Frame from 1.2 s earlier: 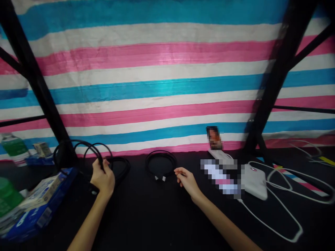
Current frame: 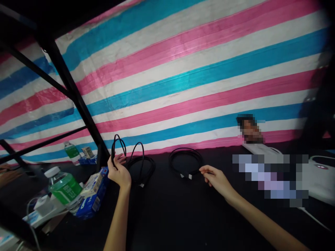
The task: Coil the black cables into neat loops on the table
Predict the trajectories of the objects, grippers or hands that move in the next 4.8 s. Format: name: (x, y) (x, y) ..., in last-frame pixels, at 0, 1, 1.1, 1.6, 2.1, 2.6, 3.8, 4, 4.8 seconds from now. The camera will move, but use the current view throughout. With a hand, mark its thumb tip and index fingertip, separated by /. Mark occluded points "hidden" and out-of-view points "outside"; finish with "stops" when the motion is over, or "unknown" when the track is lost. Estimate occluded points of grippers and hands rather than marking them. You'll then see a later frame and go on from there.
black cable with silver plugs: (125, 153) (180, 178) (180, 176) (182, 174) (186, 176) (178, 169) (189, 175) (187, 176) (177, 161)
left hand: (115, 158)/(113, 153) (168, 167)/(163, 158) (167, 166)/(159, 156) (164, 165)/(165, 164) (165, 163)/(166, 169) (136, 160)/(143, 162) (173, 172)/(169, 170) (172, 171)/(167, 167) (137, 159)/(137, 155)
right hand: (204, 174)/(200, 171) (194, 176)/(190, 168) (197, 176)/(190, 165) (204, 163)/(193, 168) (207, 159)/(203, 163) (211, 156)/(219, 164) (202, 167)/(211, 163) (202, 168)/(212, 167) (230, 149)/(221, 147)

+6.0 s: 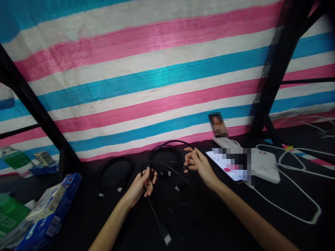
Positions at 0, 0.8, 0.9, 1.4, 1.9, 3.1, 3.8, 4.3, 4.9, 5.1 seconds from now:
black cable with silver plugs: (170, 173) (172, 175) (172, 175) (172, 175) (178, 173) (162, 166) (158, 181) (159, 175) (169, 181) (168, 183)
left hand: (150, 167)/(157, 174) (151, 170)/(153, 175) (152, 170)/(153, 176) (152, 171)/(153, 177) (153, 171)/(154, 177) (120, 163)/(135, 168) (89, 164)/(115, 153) (114, 161)/(138, 156) (147, 165)/(154, 168) (151, 167)/(157, 170)
right hand: (191, 150)/(185, 150) (201, 149)/(196, 153) (202, 148)/(197, 150) (204, 148)/(202, 145) (206, 144)/(199, 142) (202, 144)/(198, 143) (215, 140)/(210, 138) (197, 146)/(194, 145) (186, 154)/(177, 152) (181, 160)/(177, 153)

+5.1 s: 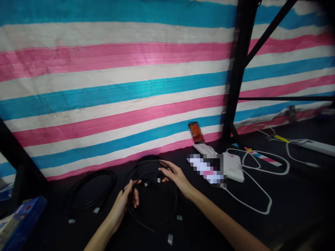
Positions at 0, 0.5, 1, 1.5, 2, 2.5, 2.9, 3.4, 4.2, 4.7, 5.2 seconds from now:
black cable with silver plugs: (151, 194) (148, 199) (147, 199) (142, 191) (147, 184) (151, 173) (146, 177) (147, 177) (147, 183) (149, 183) (149, 188)
left hand: (133, 179)/(141, 181) (129, 177)/(134, 189) (126, 177)/(125, 191) (116, 177)/(118, 190) (128, 177)/(125, 190) (144, 187)/(142, 189) (131, 182)/(130, 177) (128, 184)/(118, 169) (129, 182)/(129, 180) (129, 185)/(128, 170) (132, 184)/(132, 175)
right hand: (162, 169)/(160, 161) (159, 180)/(158, 164) (159, 175)/(157, 171) (153, 189)/(152, 194) (161, 170)/(156, 185) (167, 164)/(162, 176) (162, 171)/(158, 176) (165, 171)/(165, 155) (165, 173)/(163, 175) (163, 172)/(164, 157) (162, 173)/(160, 167)

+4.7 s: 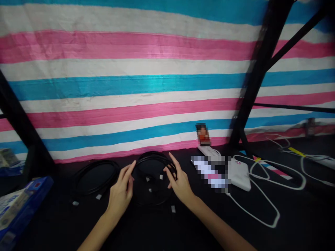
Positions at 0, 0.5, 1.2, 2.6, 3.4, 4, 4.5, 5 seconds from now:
black cable with silver plugs: (152, 178) (151, 183) (152, 180) (151, 170) (154, 178) (150, 185) stops
left hand: (132, 177)/(132, 163) (135, 177)/(135, 168) (141, 176)/(138, 173) (133, 171)/(139, 172) (142, 186)/(141, 184) (134, 182)/(128, 163) (136, 178)/(134, 171) (136, 173)/(134, 187)
right hand: (167, 170)/(169, 155) (166, 170)/(164, 164) (167, 166)/(164, 174) (171, 162)/(167, 163) (168, 173)/(172, 157) (168, 178)/(166, 158) (167, 172)/(165, 161) (165, 170)/(167, 180)

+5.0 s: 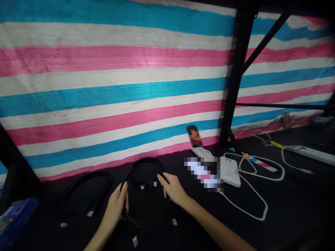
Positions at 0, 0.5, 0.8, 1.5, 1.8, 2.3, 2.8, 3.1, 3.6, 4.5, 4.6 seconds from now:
black cable with silver plugs: (146, 195) (139, 186) (142, 183) (143, 178) (144, 183) (145, 189) (147, 190) (147, 190) (149, 194) (140, 190) (138, 190)
left hand: (128, 183)/(128, 198) (121, 181)/(123, 199) (127, 180)/(130, 189) (132, 183)/(132, 188) (128, 180)/(128, 187) (119, 177)/(128, 185) (122, 179)/(127, 184) (124, 181)/(130, 177) (124, 179)/(135, 178) (118, 181)/(123, 175) (116, 181)/(121, 175)
right hand: (158, 176)/(161, 185) (154, 182)/(153, 190) (156, 178)/(152, 180) (158, 180)/(154, 172) (159, 178)/(155, 172) (162, 168)/(154, 171) (158, 174)/(156, 169) (161, 168)/(158, 165) (164, 165)/(159, 168) (156, 189)/(151, 189) (155, 189)/(150, 192)

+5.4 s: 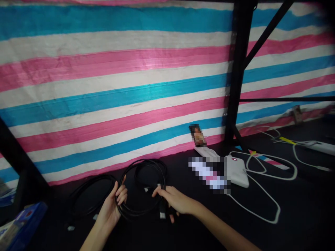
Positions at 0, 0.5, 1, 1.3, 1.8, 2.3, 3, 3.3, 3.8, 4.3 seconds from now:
black cable with silver plugs: (142, 190) (145, 183) (147, 177) (148, 177) stops
black cable with silver plugs: (93, 196) (93, 196) (93, 196) (93, 196) (93, 196) (101, 198) (109, 198) (112, 196) (91, 179) (63, 184)
left hand: (120, 183)/(125, 177) (132, 186)/(132, 181) (138, 188)/(138, 185) (135, 188)/(134, 182) (125, 188)/(123, 178) (124, 190)/(124, 184) (92, 200)/(83, 202) (94, 195)/(91, 194) (69, 187)/(71, 195) (81, 186)/(80, 185)
right hand: (159, 189)/(153, 197) (160, 182)/(158, 180) (159, 178)/(158, 172) (160, 183)/(160, 181) (163, 185)/(163, 175) (169, 176)/(169, 166) (169, 176)/(168, 170) (168, 176)/(167, 170) (167, 177)/(166, 172) (164, 178)/(163, 176)

